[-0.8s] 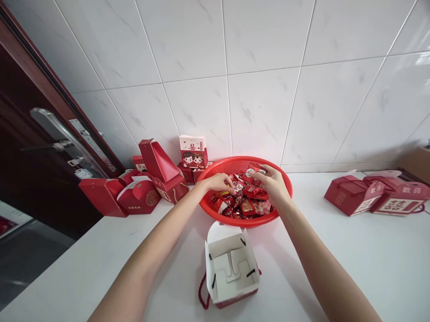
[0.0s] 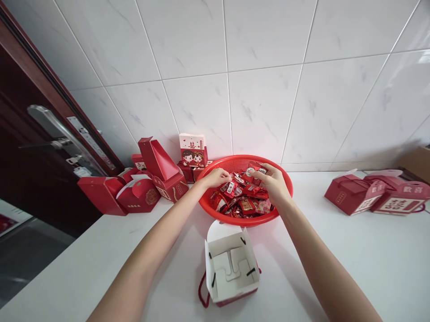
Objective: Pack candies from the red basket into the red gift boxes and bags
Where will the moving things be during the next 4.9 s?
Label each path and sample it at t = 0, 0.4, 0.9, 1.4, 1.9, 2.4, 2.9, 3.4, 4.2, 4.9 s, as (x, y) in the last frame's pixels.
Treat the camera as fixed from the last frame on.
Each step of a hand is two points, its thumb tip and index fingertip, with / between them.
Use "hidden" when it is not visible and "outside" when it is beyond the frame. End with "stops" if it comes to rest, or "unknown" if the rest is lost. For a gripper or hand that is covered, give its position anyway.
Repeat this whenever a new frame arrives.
bunch of red wrapped candies: (255, 171) (254, 170) (254, 171) (254, 171) (254, 170) (254, 171) (254, 171) (254, 170) (265, 168) (266, 167)
left hand: (234, 180)/(228, 184) (222, 197)/(223, 197) (229, 194)/(230, 194) (233, 184)/(235, 184) (234, 176)/(238, 173) (237, 174)/(237, 167) (227, 201)/(235, 197) (247, 220)/(243, 207) (233, 173)/(230, 176) (251, 195)/(251, 191)
right hand: (247, 169)/(250, 167) (247, 169)/(250, 166) (247, 169)/(250, 166) (247, 168)/(250, 166) (247, 169)/(251, 167) (248, 170)/(252, 168) (247, 169)/(250, 167) (247, 169)/(250, 166) (257, 165)/(262, 165) (259, 165)/(262, 164)

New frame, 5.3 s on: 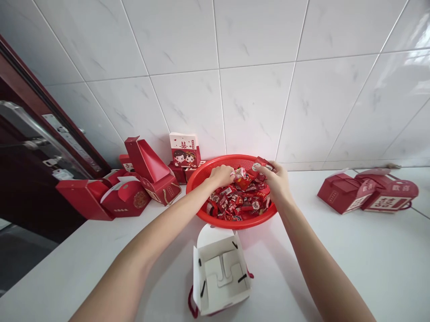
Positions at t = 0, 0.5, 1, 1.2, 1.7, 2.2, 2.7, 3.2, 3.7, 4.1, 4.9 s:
left hand: (233, 176)/(232, 179) (223, 170)/(227, 165) (240, 194)/(244, 186) (245, 198)/(243, 188) (248, 187)/(244, 193) (246, 182)/(243, 190) (247, 189)/(244, 191) (240, 190)/(243, 190) (247, 193)/(245, 191) (250, 207)/(250, 202) (241, 191)/(239, 190)

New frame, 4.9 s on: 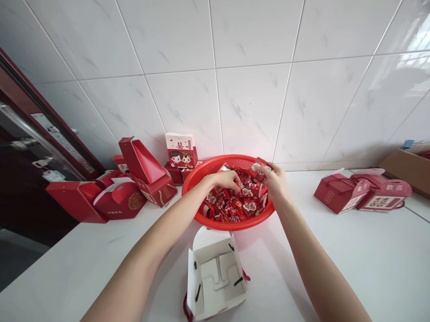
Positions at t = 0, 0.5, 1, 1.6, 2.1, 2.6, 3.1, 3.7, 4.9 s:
long pink and white candy packet: hidden hidden (226, 181) (226, 181) (226, 181) (234, 160) (245, 165) (249, 163) (250, 163)
left hand: (238, 192)/(237, 191) (233, 208)/(242, 206) (244, 170)/(240, 163) (247, 174)/(243, 165) (230, 174)/(230, 176) (240, 164)/(234, 166) (246, 168)/(242, 171) (227, 182)/(223, 180) (237, 168)/(228, 170)

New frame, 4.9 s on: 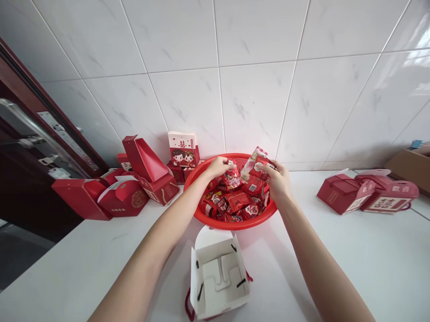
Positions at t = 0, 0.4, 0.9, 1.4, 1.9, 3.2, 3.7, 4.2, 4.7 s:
bunch of red wrapped candies: (261, 166) (260, 167) (260, 167) (260, 166) (262, 167) (270, 163) (268, 163) (265, 164) (251, 170)
long pink and white candy packet: (253, 163) (252, 163) (251, 163) (251, 163) (254, 162) (264, 158) (261, 160) (258, 159) (240, 168)
red and white candy packet: hidden hidden hidden hidden hidden hidden hidden (232, 162) (222, 173)
left hand: (239, 168)/(230, 169) (243, 164)/(232, 167) (236, 175)/(229, 175) (231, 167)/(230, 171) (229, 188)/(235, 183) (237, 176)/(236, 171) (241, 190)/(236, 186) (234, 163)/(231, 159) (228, 169)/(226, 169)
right hand: (257, 164)/(261, 161) (256, 164)/(261, 161) (257, 164)/(262, 161) (257, 164)/(261, 162) (259, 163)/(263, 161) (269, 160)/(274, 160) (267, 161)/(272, 159) (263, 162)/(267, 160) (250, 167)/(250, 161)

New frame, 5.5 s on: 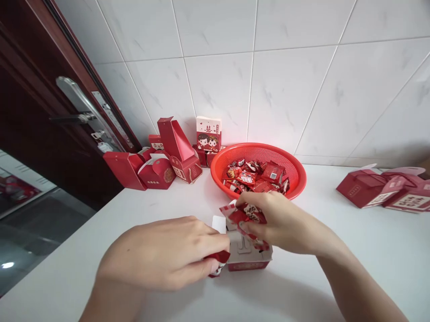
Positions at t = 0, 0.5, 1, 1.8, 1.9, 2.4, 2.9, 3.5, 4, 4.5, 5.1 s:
red gift box with white interior and cord handles: (246, 249) (252, 249) (254, 245) (254, 245) (254, 245) (258, 244) (260, 243) (258, 243) (258, 248) (260, 251) (264, 263)
bunch of red wrapped candies: (247, 221) (245, 238) (253, 232) (248, 236) (248, 240) (258, 242) (258, 242) (258, 242) (258, 242) (258, 242) hidden
red and white candy packet: (218, 262) (219, 267) (222, 265) (224, 265) (223, 266) (225, 262) (232, 245) (255, 220) (250, 242) (253, 245) (256, 257)
left hand: (214, 261)/(215, 274) (213, 268)/(211, 281) (217, 267)/(217, 279) (222, 267)/(220, 280) (221, 268)/(219, 281) (224, 263)/(220, 273) (235, 243)/(226, 253) (254, 223)/(251, 214) (235, 257)/(233, 245) (237, 264)/(237, 246) (240, 261)/(249, 254)
right hand: (247, 221)/(240, 219) (257, 244)/(249, 245) (262, 230)/(254, 231) (255, 238)/(253, 242) (255, 240)/(251, 243) (268, 225)/(261, 233) (269, 218)/(265, 228) (262, 218)/(252, 212) (264, 234)/(257, 241) (263, 232)/(257, 240) (277, 269)/(279, 291)

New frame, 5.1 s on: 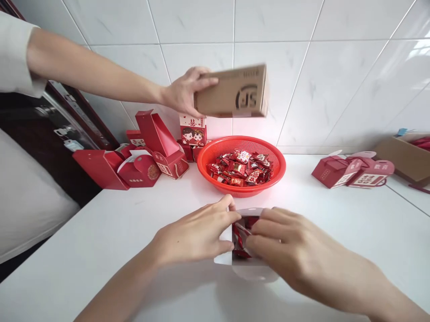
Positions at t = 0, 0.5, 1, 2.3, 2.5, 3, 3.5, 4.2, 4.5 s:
red gift box with white interior and cord handles: (250, 241) (248, 241) hidden (251, 233) (250, 232) (249, 231) (249, 230) (259, 224) (263, 225)
left hand: (229, 243)/(237, 236) (227, 241)/(228, 238) unknown
right hand: (260, 244)/(262, 261) (257, 242)/(256, 250) (256, 243)/(249, 244) (261, 224)/(257, 218) (264, 232)/(256, 222) (263, 225)/(261, 215) (261, 224)/(260, 223) (271, 202)/(270, 219) (276, 203)/(273, 217)

